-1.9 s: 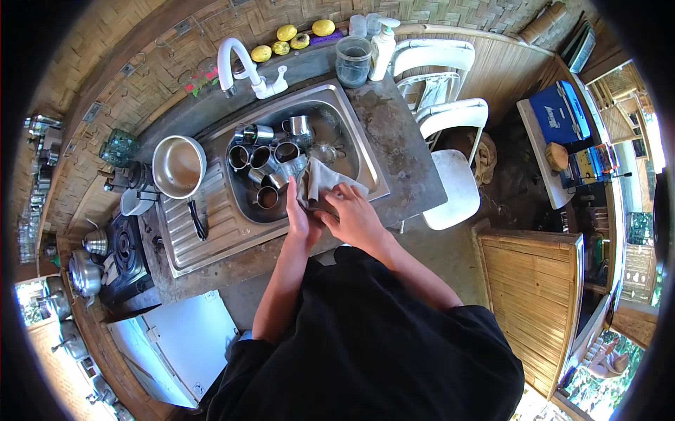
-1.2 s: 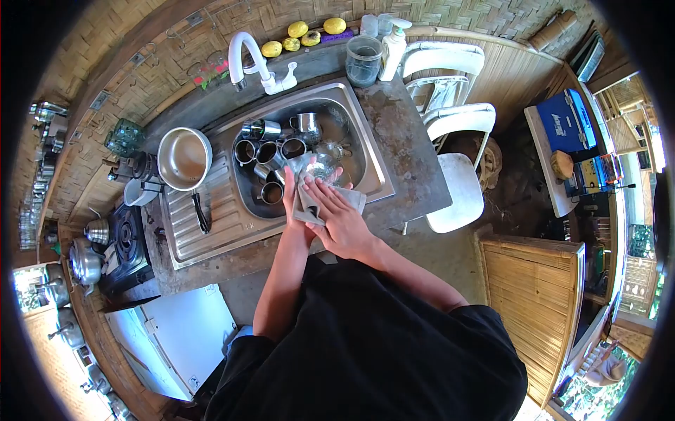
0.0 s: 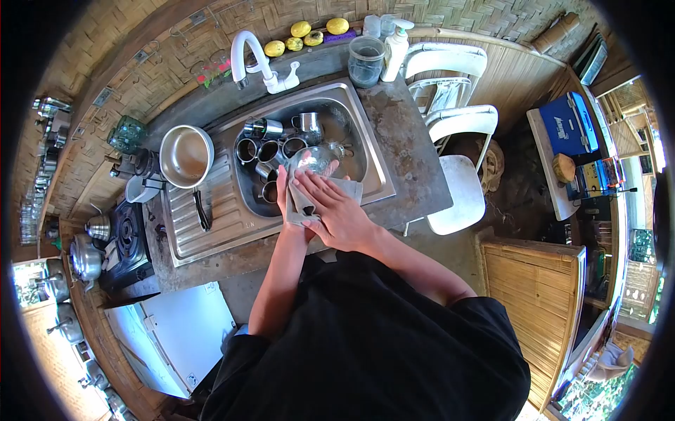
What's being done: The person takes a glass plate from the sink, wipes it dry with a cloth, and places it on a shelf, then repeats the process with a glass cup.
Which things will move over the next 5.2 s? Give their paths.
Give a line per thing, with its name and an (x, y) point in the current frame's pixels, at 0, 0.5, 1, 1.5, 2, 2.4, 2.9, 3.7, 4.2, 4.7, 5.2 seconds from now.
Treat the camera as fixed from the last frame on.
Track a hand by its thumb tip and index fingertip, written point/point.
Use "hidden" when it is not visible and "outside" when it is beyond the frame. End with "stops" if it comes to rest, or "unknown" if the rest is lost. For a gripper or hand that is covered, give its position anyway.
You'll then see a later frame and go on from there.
clear patterned glass plate: (313, 177) (308, 181) (308, 174) (297, 176) (304, 166) (299, 173) (291, 168) (290, 170) (295, 172) (299, 170) (291, 157)
grey wiping cloth: (322, 197) (310, 169) (317, 164) (317, 173) (337, 184) (332, 145) (293, 146) (281, 154) (293, 155) (311, 143) (313, 137)
left hand: (278, 169)/(311, 152) (281, 173)/(296, 151) (288, 166)/(301, 145) (262, 159)/(287, 147) (285, 174)/(291, 168) (282, 165)/(291, 166) (294, 177)/(304, 174) (284, 172)/(297, 183) (306, 173)/(302, 183) (287, 160)/(298, 169) (261, 160)/(284, 164)
right hand: (307, 221)/(299, 181) (314, 185)/(319, 158) (306, 179)/(301, 166) (316, 192)/(314, 171) (334, 159)/(330, 159) (323, 157)/(325, 145) (298, 158)/(291, 129) (281, 167)/(268, 151) (295, 155)/(299, 157) (317, 127)/(310, 147) (320, 124)/(305, 138)

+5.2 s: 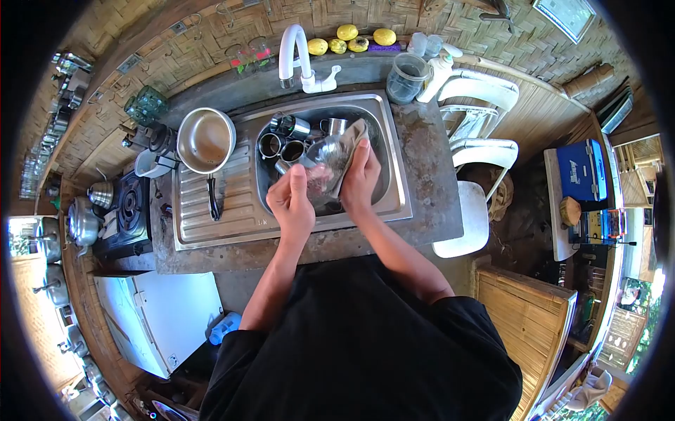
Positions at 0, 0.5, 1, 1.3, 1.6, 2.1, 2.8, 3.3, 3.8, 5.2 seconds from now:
clear patterned glass plate: (326, 169) (325, 182) (321, 173) (320, 158) (326, 180) (316, 151) (316, 173) (323, 178) (333, 179) (325, 174)
grey wiping cloth: (351, 153) (348, 143) (358, 158) (343, 172) (347, 156) (341, 170) (326, 160) (334, 165) (339, 163) (343, 212)
left hand: (297, 169)/(318, 175) (294, 166)/(321, 181) (306, 163)/(313, 180) (298, 165)/(309, 171) (319, 158)/(318, 178) (291, 147)/(304, 161) (294, 161)/(308, 147) (305, 170)/(318, 157) (312, 172)/(332, 163) (296, 154)/(331, 144)
right hand: (362, 142)/(342, 152) (349, 139)/(343, 149) (361, 141)/(348, 155) (362, 145)/(338, 152) (348, 139)/(344, 151) (356, 152)/(336, 156) (310, 181)/(310, 148) (319, 189)/(314, 158) (333, 163)/(331, 139) (334, 222)/(332, 205)

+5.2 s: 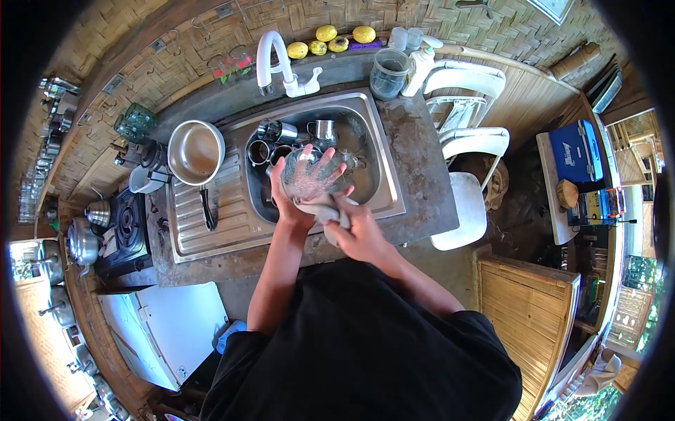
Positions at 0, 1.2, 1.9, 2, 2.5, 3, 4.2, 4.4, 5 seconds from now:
clear patterned glass plate: (311, 177) (346, 172) (240, 200) (213, 194) (108, 73) outside (165, 4) (134, 11) hidden
grey wiping cloth: (330, 213) (418, 183) stops
left hand: (280, 159)/(315, 146) (316, 146)/(360, 137) (222, 213)/(227, 203) (194, 204)/(200, 198) (102, 104)/(104, 93) (142, 17)/(138, 18) (140, 18)/(137, 25) (118, 66)/(120, 63) (276, 209)/(278, 207)
right hand: (324, 223)/(321, 207) (396, 191)/(404, 168) (259, 181)/(258, 175) (240, 187)/(240, 168) (142, 54)/(151, 33) outside outside outside (329, 201)/(326, 196)

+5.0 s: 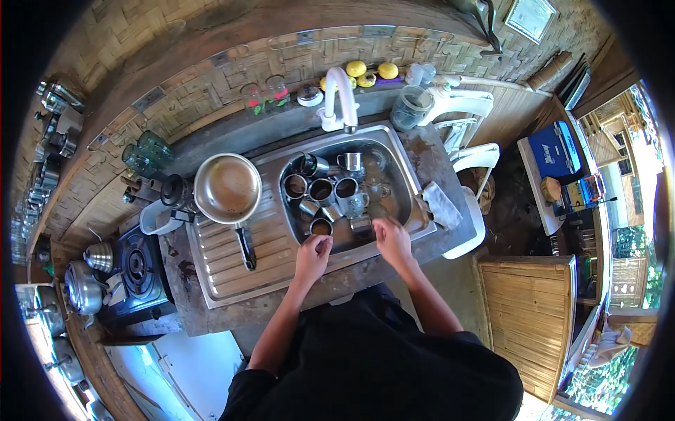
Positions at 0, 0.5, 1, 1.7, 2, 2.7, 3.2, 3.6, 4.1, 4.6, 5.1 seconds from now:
grey wiping cloth: (442, 205) (442, 205) (442, 205) (442, 205) (442, 205) (442, 205) (442, 205) (442, 205) (442, 205) (441, 195) (417, 209)
clear patterned glass plate: hidden hidden (382, 178) (382, 183) (384, 179) (396, 168) (387, 189) (394, 200) (404, 203) (402, 209) (407, 210)
left hand: (330, 242)/(330, 239) (374, 221)/(373, 218) (378, 212)/(375, 211) (379, 211)/(376, 210) (382, 208)/(378, 207) (385, 211)/(383, 208) (385, 212)/(371, 207) (397, 201)/(367, 204) (384, 199)/(389, 190) (382, 206)/(397, 194) (389, 210)/(406, 197)
right hand: (380, 228)/(376, 224) (391, 173)/(388, 171) (388, 174)/(389, 173) (388, 175)/(387, 174) (392, 172)/(391, 172) (404, 154)/(400, 155) (406, 180)/(399, 180) (410, 205)/(405, 201) (437, 205)/(436, 194) (444, 193)/(446, 190) (419, 238)/(410, 215)

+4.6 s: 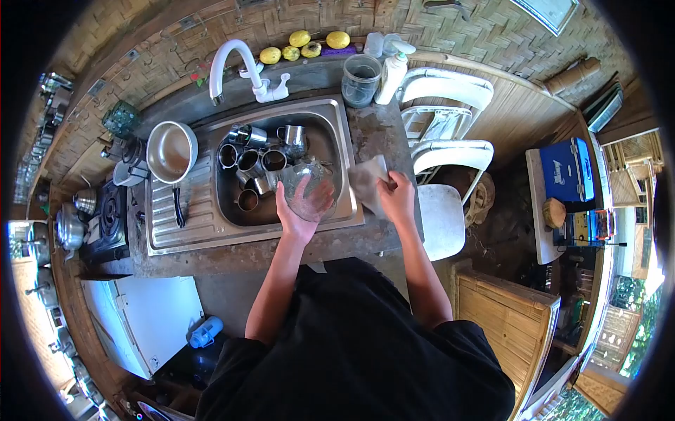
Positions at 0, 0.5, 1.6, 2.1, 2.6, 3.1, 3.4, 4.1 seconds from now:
grey wiping cloth: (370, 183) (302, 190) (301, 178) (286, 170) (293, 175) (297, 173) (258, 208) (258, 217)
clear patterned glass plate: (308, 191) (300, 191) (294, 191) (286, 185) (287, 186) (294, 189) (260, 184) (264, 196)
left hand: (277, 182)/(310, 173) (272, 187)/(306, 176) (271, 176)/(293, 159) (257, 173)/(281, 151) (268, 187)/(277, 161) (283, 191)/(288, 167) (222, 180)/(256, 158) (238, 175)/(280, 173)
right hand: (377, 181)/(382, 178) (303, 226)/(296, 197) (291, 196)/(292, 167) (278, 188)/(271, 156) (286, 184)/(291, 158) (294, 185)/(300, 159) (253, 230)/(248, 202) (246, 229)/(263, 199)

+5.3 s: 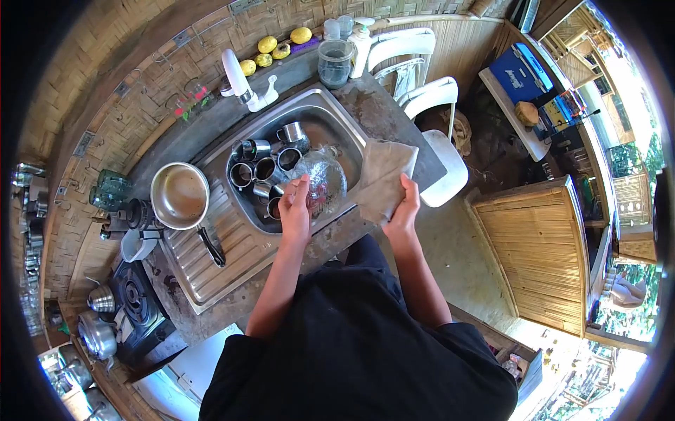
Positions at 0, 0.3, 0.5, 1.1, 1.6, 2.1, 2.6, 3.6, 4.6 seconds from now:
grey wiping cloth: (384, 179) (333, 171) (327, 164) (297, 170) (301, 164) (326, 152) (327, 142) (306, 156) (317, 151)
clear patterned glass plate: (319, 183) (323, 184) (319, 186) (308, 184) (307, 185) (314, 185) (311, 182) (296, 177) (293, 174)
left hand: (303, 180)/(309, 180) (308, 178)/(326, 173) (306, 188)/(330, 177) (303, 184)/(326, 193) (301, 187)/(318, 200) (300, 185)/(321, 199) (290, 187)/(312, 178) (273, 167)/(299, 172) (260, 187)/(287, 178)
right hand: (402, 175)/(385, 167) (328, 190)/(343, 150) (328, 178)/(333, 148) (304, 176)/(293, 164) (312, 155)/(305, 162) (337, 156)/(329, 145) (334, 145)/(329, 131) (305, 172)/(306, 143) (323, 158)/(321, 137)

